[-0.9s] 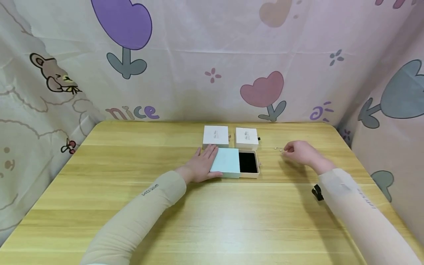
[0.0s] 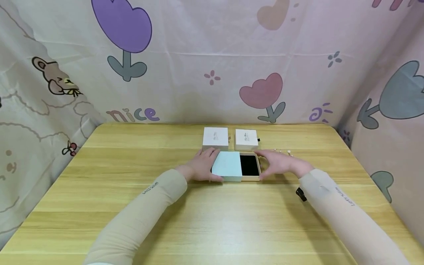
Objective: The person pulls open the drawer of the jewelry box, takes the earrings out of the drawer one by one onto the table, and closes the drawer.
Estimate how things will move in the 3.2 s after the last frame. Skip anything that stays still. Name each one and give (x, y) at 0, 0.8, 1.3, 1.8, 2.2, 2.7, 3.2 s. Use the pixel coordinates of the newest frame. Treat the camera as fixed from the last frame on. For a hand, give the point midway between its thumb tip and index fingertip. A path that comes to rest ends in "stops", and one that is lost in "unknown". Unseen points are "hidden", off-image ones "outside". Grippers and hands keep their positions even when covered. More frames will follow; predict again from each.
right hand: (253, 164) (247, 164) (245, 164) (241, 164) (240, 164) (237, 165) (233, 168)

